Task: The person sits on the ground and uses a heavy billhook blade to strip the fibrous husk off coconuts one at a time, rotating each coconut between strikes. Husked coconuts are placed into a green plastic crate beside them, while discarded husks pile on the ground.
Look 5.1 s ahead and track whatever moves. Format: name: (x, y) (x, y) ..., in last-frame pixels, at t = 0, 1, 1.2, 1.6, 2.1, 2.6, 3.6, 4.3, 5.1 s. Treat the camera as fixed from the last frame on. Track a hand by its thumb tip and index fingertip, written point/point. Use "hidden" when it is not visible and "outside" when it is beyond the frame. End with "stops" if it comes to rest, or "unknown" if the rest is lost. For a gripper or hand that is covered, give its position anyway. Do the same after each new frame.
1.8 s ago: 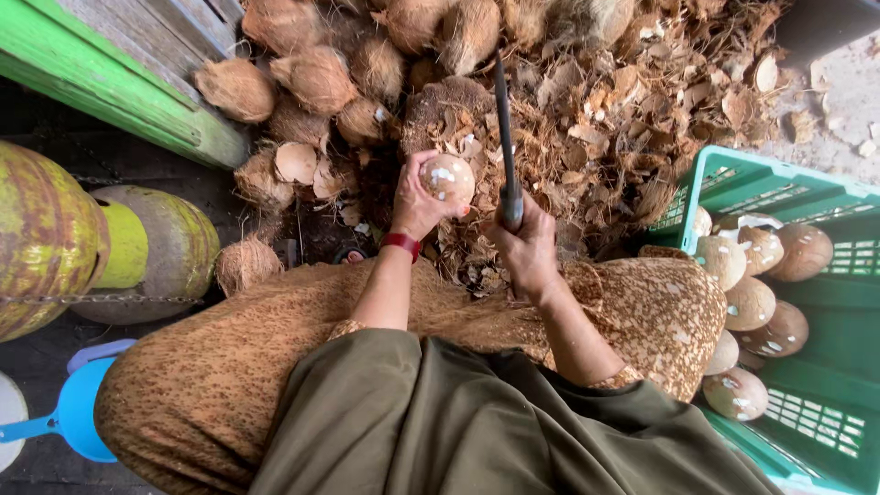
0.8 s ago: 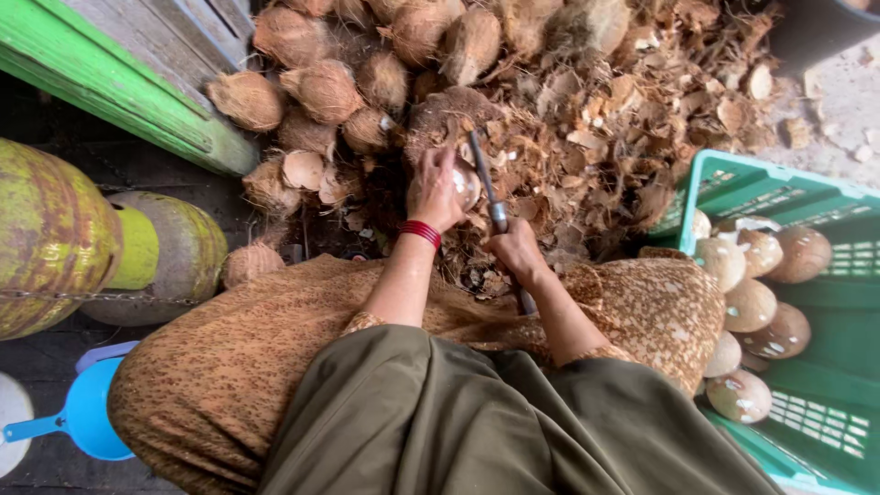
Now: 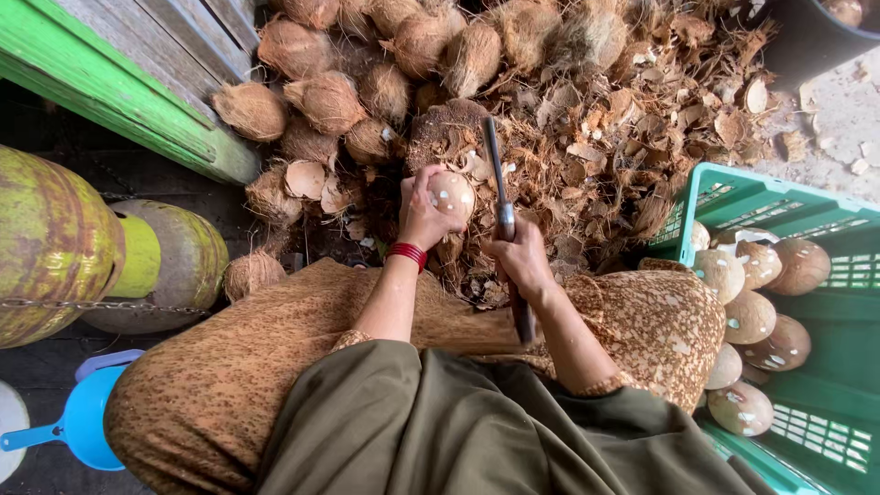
pale round coconut with white chips: (447, 198) (466, 202) (456, 206) (445, 199) (455, 195) (454, 203) (450, 191) (456, 202) (444, 191)
billhook blade with wooden handle: (505, 213) (509, 234) (497, 235) (493, 236) (507, 212) (490, 235) (495, 227) (524, 225) (492, 225)
left hand: (466, 225)/(438, 170) (473, 236)/(470, 178) (462, 221)/(456, 172) (459, 228)/(435, 177) (469, 225)/(450, 171) (470, 210)/(450, 169) (471, 218)/(445, 156) (464, 231)/(454, 184) (463, 222)/(429, 166)
right hand: (493, 244)/(499, 241) (488, 264)/(494, 258) (485, 265)/(490, 261) (486, 263)/(489, 260) (495, 237)/(499, 240) (479, 264)/(486, 259) (486, 245)/(491, 244) (494, 248)/(498, 251) (483, 256)/(488, 252)

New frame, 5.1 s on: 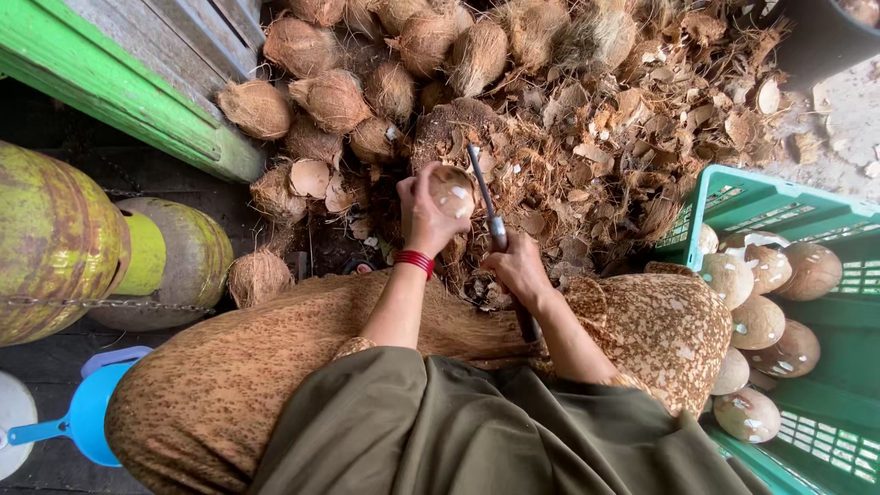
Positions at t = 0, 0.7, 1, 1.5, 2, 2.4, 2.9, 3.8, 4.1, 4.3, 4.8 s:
billhook blade with wooden handle: (496, 226) (495, 213) (500, 228) (493, 234) (497, 225) (499, 229) (492, 225) (496, 218) (519, 222) stops

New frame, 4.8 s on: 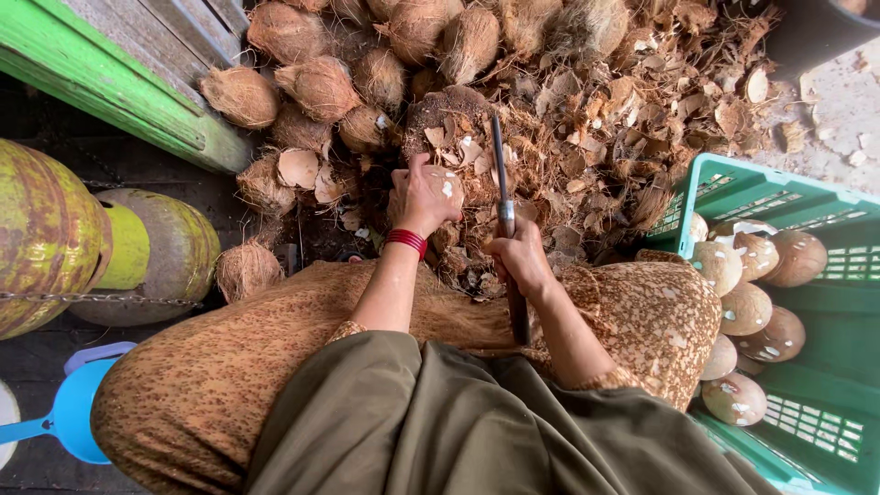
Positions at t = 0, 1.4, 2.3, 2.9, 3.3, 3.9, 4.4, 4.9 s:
billhook blade with wooden handle: (506, 209) (505, 216) (487, 206) (485, 203) (484, 212) (479, 216) (484, 223) (476, 221)
left hand: (458, 218)/(428, 159) (454, 196)/(405, 165) (458, 219)/(421, 162) (456, 215)/(427, 162) (450, 217)/(429, 160) (453, 205)/(404, 162) (458, 209)/(412, 158) (461, 203)/(420, 158)
right hand: (492, 243)/(499, 238) (488, 251)/(493, 247) (477, 238)/(485, 234) (479, 234)/(485, 230) (475, 248)/(482, 241) (468, 248)/(476, 244) stops

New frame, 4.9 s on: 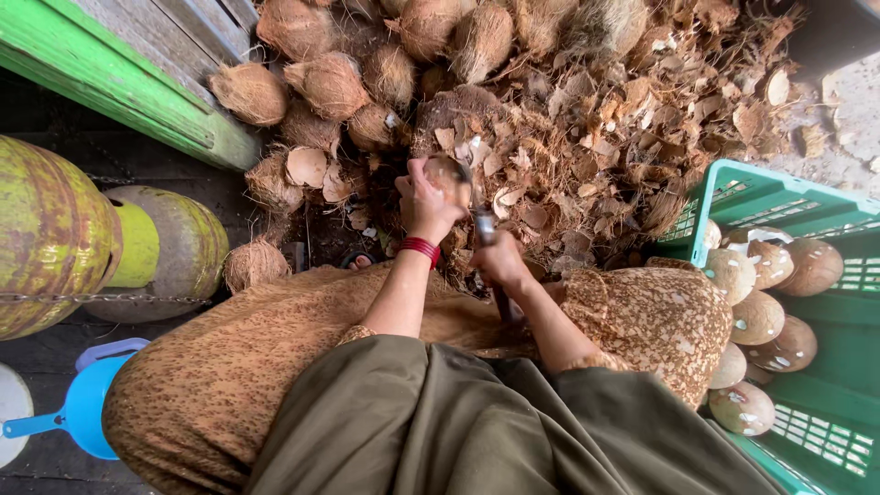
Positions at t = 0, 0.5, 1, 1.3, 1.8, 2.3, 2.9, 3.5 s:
billhook blade with wooden handle: (484, 224) (512, 210) (494, 210) (479, 223) (488, 213) (500, 210) (483, 209) (505, 198)
left hand: (469, 205)/(428, 160) (462, 213)/(425, 161) (462, 205)/(424, 157) (446, 212)/(423, 161) (454, 210)/(423, 160) (466, 218)/(444, 159) (460, 220)/(442, 161) (452, 218)/(433, 164)
right hand: (475, 254)/(479, 248) (484, 239)/(495, 240) (484, 249)/(493, 244) (471, 249)/(475, 246) (470, 236)/(478, 234) (487, 247)/(496, 245) (481, 251)/(483, 243) (483, 242)/(492, 236)

